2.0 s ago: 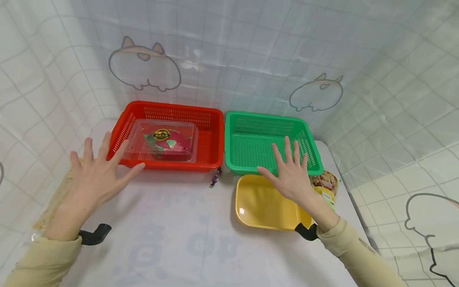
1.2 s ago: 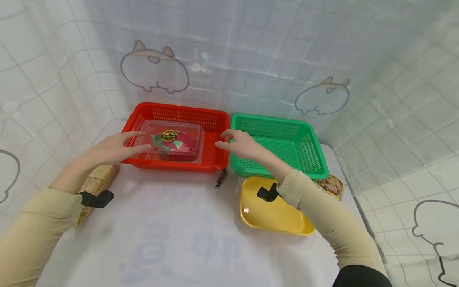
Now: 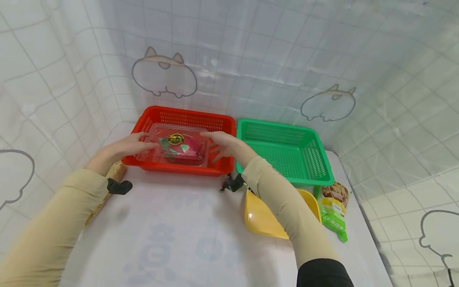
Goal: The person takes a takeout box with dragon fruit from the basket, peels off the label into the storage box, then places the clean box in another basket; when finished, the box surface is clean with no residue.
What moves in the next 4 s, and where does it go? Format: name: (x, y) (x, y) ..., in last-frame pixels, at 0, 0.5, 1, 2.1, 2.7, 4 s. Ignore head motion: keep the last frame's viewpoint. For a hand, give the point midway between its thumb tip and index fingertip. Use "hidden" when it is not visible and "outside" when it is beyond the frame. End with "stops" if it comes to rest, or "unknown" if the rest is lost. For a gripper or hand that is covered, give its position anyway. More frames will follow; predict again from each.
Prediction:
clear plastic box with dragon fruit: (176, 146) (177, 145) (178, 145) (180, 143) (180, 137) (182, 132)
black and yellow label sticker: (176, 139) (177, 139) (178, 138) (181, 137) (180, 129) (182, 122)
right hand: (195, 136) (192, 138) (193, 144) (198, 143) (200, 135) (206, 127)

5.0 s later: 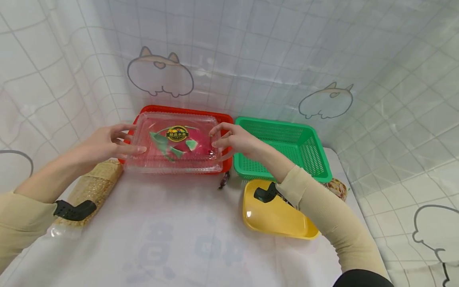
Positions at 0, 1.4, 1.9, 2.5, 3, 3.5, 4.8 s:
clear plastic box with dragon fruit: hidden (177, 202) (181, 211) stops
black and yellow label sticker: hidden (177, 196) (181, 205) stops

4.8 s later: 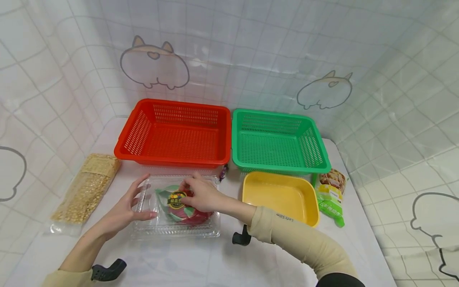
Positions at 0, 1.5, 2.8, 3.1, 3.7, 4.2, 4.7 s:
black and yellow label sticker: (177, 200) (177, 201) (179, 201) (180, 204) (190, 198) (206, 189) (221, 184)
right hand: (172, 198) (172, 196) (174, 197) (173, 201) (186, 197) (199, 189) (214, 186)

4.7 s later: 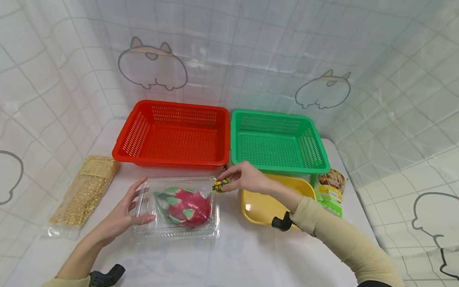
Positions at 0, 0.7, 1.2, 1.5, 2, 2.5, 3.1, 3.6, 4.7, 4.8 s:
black and yellow label sticker: (220, 185) (244, 179) (249, 181) (252, 187) (253, 189) stops
right hand: (213, 187) (236, 182) (242, 183) (246, 188) (248, 192) (247, 193) (246, 194) (243, 195) (246, 195) (248, 195)

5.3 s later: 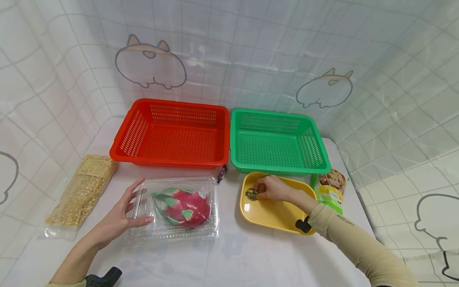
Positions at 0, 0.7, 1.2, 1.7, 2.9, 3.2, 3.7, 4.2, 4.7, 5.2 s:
right hand: (250, 196) (252, 196) (254, 197) (256, 196) (215, 198) (207, 200) (202, 200) (201, 202) (200, 202) (204, 200)

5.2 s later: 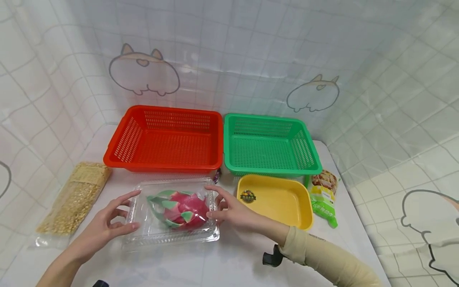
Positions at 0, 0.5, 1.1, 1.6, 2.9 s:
clear plastic box with dragon fruit: (173, 212) (186, 205) (203, 193) (216, 180) hidden
left hand: (131, 206) (142, 200) (160, 188) (177, 173) unknown
right hand: (199, 202) (213, 194) (231, 182) (246, 171) unknown

